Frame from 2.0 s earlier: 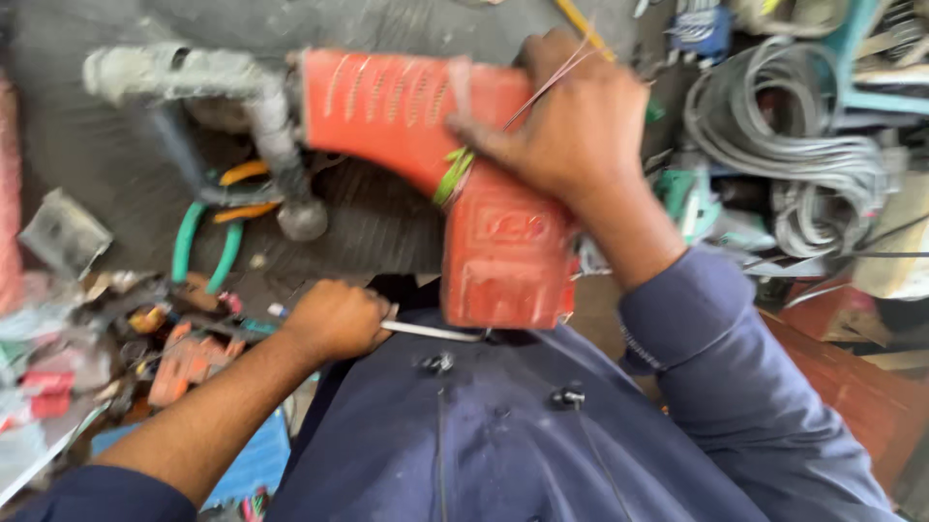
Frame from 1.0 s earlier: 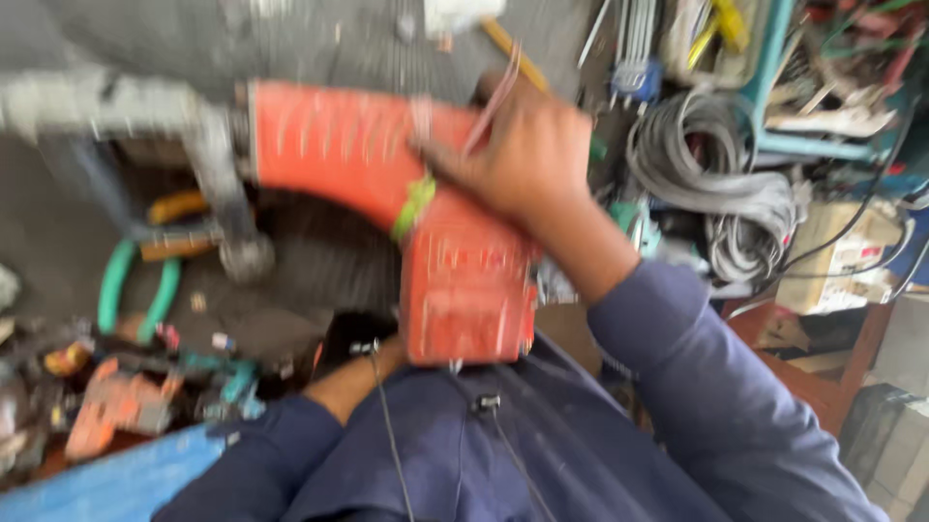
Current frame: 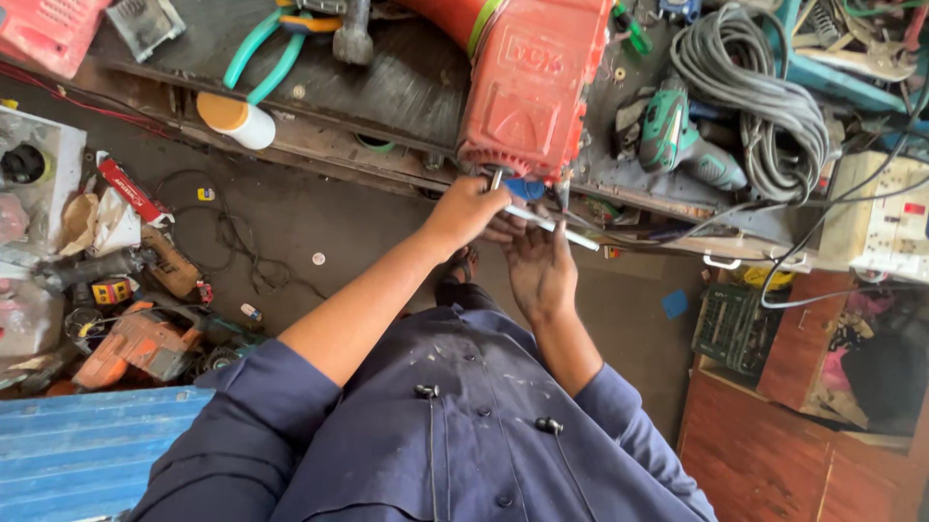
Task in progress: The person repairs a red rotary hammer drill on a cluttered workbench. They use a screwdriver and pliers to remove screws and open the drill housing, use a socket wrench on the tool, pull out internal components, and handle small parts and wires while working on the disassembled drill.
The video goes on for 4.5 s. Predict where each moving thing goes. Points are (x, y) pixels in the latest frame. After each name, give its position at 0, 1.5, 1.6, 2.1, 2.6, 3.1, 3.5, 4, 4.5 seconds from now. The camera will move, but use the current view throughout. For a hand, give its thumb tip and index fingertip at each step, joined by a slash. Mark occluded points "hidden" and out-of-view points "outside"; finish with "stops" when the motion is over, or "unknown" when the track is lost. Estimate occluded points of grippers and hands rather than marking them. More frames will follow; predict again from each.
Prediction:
L-shaped steel socket wrench: (534, 220) (546, 252) (520, 254) (466, 234) (476, 252) (482, 248) (473, 255) (457, 251) (467, 254)
left hand: (513, 189)/(529, 201) (501, 243)/(506, 245) (469, 288)/(465, 283) (461, 314)/(449, 293) (481, 294)/(480, 303) (490, 284)/(468, 283) (487, 283)/(477, 283) (474, 272)/(472, 274) (483, 292)/(458, 285)
right hand: (570, 211)/(532, 192) (580, 238)/(567, 210) (535, 240)/(516, 225) (467, 235)/(456, 233) (485, 246)/(464, 233) (485, 227)/(462, 220) (493, 230)/(464, 218) (476, 232)/(459, 218) (470, 227)/(470, 220)

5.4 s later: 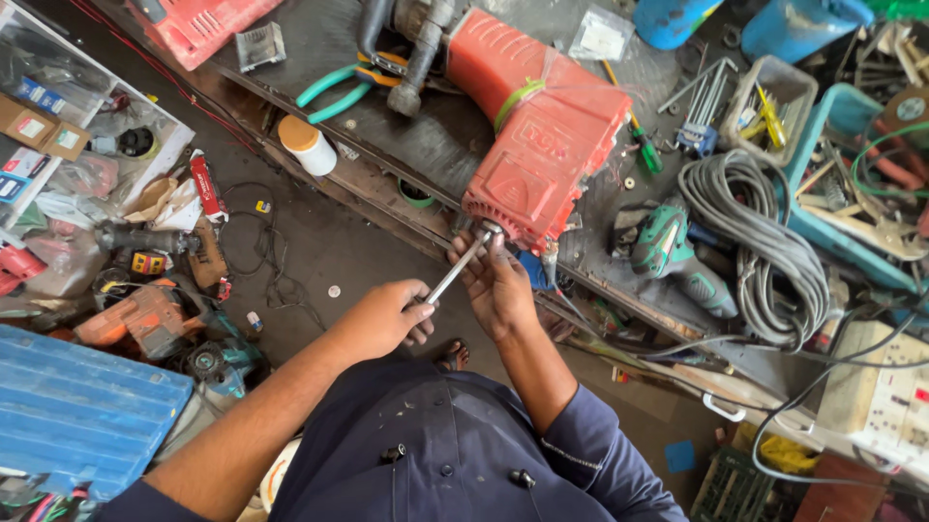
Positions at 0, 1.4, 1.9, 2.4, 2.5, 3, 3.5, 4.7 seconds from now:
red rotary hammer drill: (523, 87) (523, 87) (523, 87) (523, 87) (528, 101) (533, 73) (527, 12) (502, 5)
L-shaped steel socket wrench: (450, 278) (277, 44) outside outside stops
red vented motor end cover: (508, 203) (508, 203) (508, 203) (508, 203) (514, 205) (523, 165) outside outside
left hand: (431, 307)/(432, 311) (227, 12)/(239, 16) (272, 2)/outside (391, 23)/outside (415, 91)/(415, 52) (489, 188)/(515, 130) (536, 9)/outside (350, 81)/(341, 47)
right hand: (499, 222)/(471, 215) outside (405, 163)/(417, 152) (500, 231)/(528, 207) (510, 244)/(522, 222) (538, 225)/(542, 190) (578, 92)/(717, 4) (535, 64)/outside

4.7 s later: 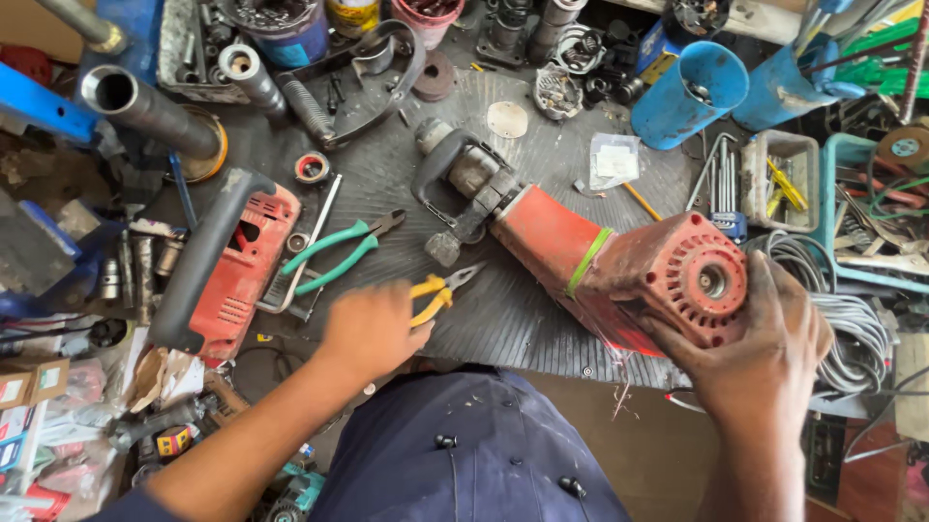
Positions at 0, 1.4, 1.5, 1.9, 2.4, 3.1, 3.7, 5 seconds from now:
red rotary hammer drill: (588, 264) (641, 260) (641, 260) (641, 260) (641, 260) (691, 313) (737, 361) hidden
yellow-handled pliers: (436, 293) (397, 271) stops
green cordless drill driver: hidden (804, 360) (847, 387) outside (765, 251) outside outside (831, 241)
red vented motor end cover: (703, 280) (911, 331) (911, 331) (911, 331) (911, 331) hidden hidden hidden
left hand: (421, 329)/(395, 294) (669, 308)/(686, 263) (779, 373)/(799, 313) outside (836, 330)/(838, 260) outside (916, 273)/outside (820, 291)/(885, 202)
right hand: (652, 328)/(759, 257) (821, 387)/(807, 319) (927, 386)/(854, 339) outside (828, 299)/(816, 278) (757, 317)/(753, 302) (774, 315)/(764, 293) (710, 242)/(679, 232)

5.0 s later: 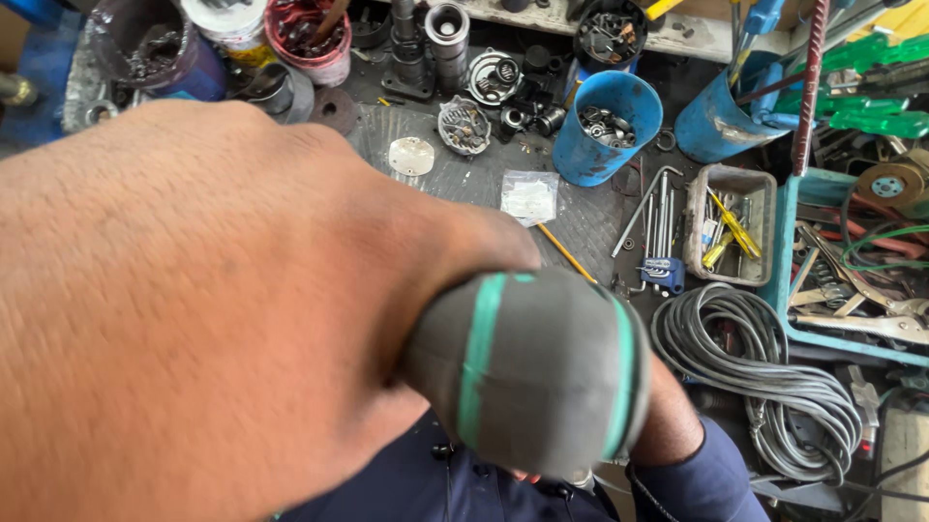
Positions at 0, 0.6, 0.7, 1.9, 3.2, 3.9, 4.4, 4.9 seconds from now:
green cordless drill driver: (530, 370) (270, 482) (308, 467) outside (234, 410) (333, 353) (327, 357) (325, 357)
red vented motor end cover: hidden (489, 393) (489, 394) (504, 400) (486, 400) (540, 426) (351, 158) (361, 119)
left hand: (400, 467)/(533, 343) outside/(347, 379) outside/(351, 371) outside/(475, 507) (248, 450)/(268, 412) (312, 369)/(276, 349) (311, 411)/(271, 347) (306, 423)/(288, 364)
right hand: (526, 323)/(498, 307) (511, 330)/(475, 311) (510, 332)/(475, 314) (517, 335)/(486, 324) (470, 438)/(484, 321) (474, 511)/(521, 351) (328, 222)/(292, 85) (337, 157)/(364, 112)

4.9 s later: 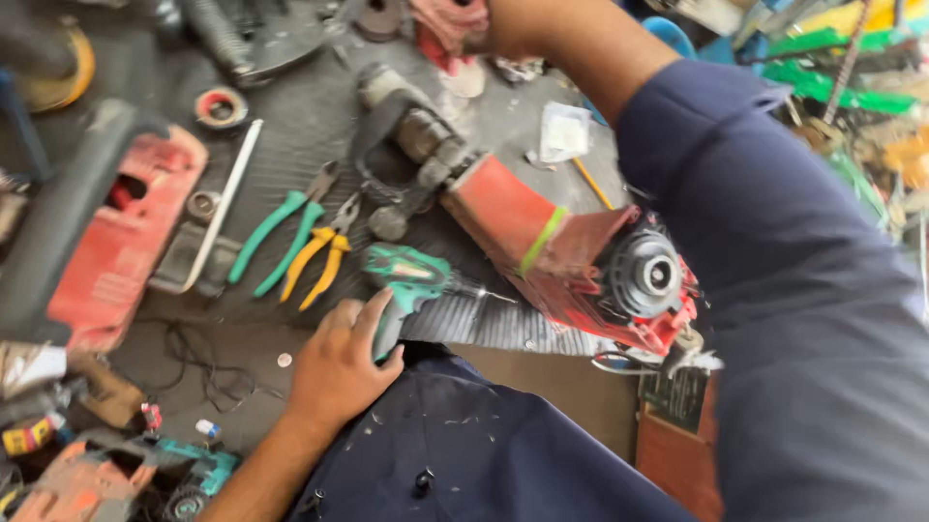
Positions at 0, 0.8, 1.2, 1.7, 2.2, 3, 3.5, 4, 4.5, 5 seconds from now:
red rotary hammer drill: (540, 241) (540, 241) (540, 241) (542, 213) (545, 225) (546, 232) (538, 235) (530, 235) (512, 227) (535, 238)
yellow-handled pliers: (322, 249) (322, 249) (322, 249) (322, 249) (341, 228) (351, 235) stops
left hand: (397, 350)/(383, 289) (587, 333)/(599, 321) (621, 303)/(643, 291) (667, 299)/(671, 289) (392, 246)/(379, 239) (330, 320)/(304, 299) (350, 281)/(339, 246) (513, 291)/(535, 271) (755, 194)/(755, 195) (755, 191)/(760, 198)
right hand: (453, 60)/(471, 14) (609, 348)/(650, 363) (635, 322)/(651, 337) (643, 293)/(652, 289) (643, 272)/(652, 270) (629, 289)/(635, 307) (614, 297)/(615, 312) (605, 307)/(608, 319) (596, 319)/(611, 311) (618, 314)/(631, 306)

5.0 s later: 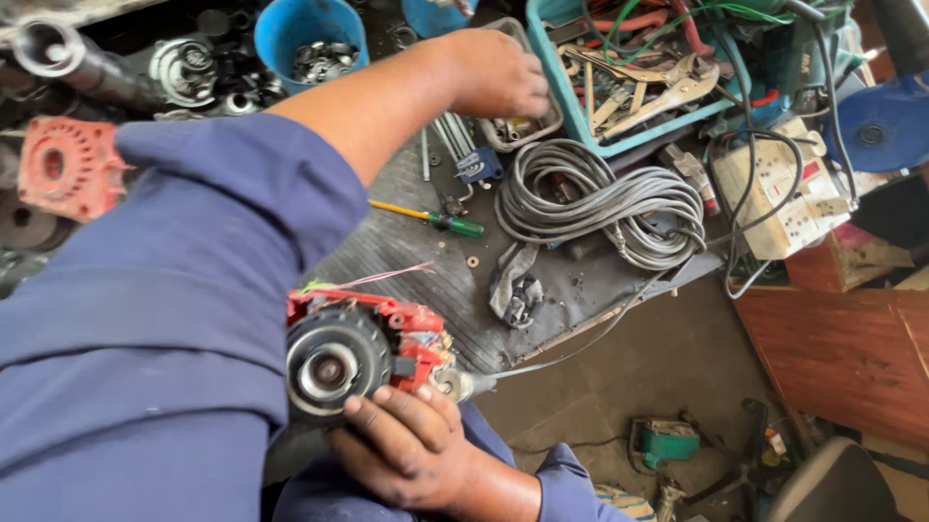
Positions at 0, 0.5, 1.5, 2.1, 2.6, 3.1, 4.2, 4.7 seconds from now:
red rotary hammer drill: (312, 334) (260, 381) (174, 368) (161, 379) (167, 371) (175, 352) (168, 350) (235, 398)
yellow-handled small screwdriver: (517, 122) (227, 339) (323, 338) (331, 287) (340, 265) (340, 262) (305, 402) (245, 299)
left hand: (530, 108)/(544, 109) (190, 414)/(72, 369) (270, 406)/(214, 357) (285, 357)/(277, 313) (290, 319)/(272, 278) (295, 309)/(284, 265) (266, 454)/(242, 428) (243, 335)/(220, 322)
right hand: (354, 429)/(335, 433) (346, 365)/(352, 363) (356, 354)/(361, 359) (351, 373)/(353, 372) (356, 375)/(372, 368) (356, 366)/(359, 371) (361, 372)/(380, 378) (432, 343)/(429, 286)

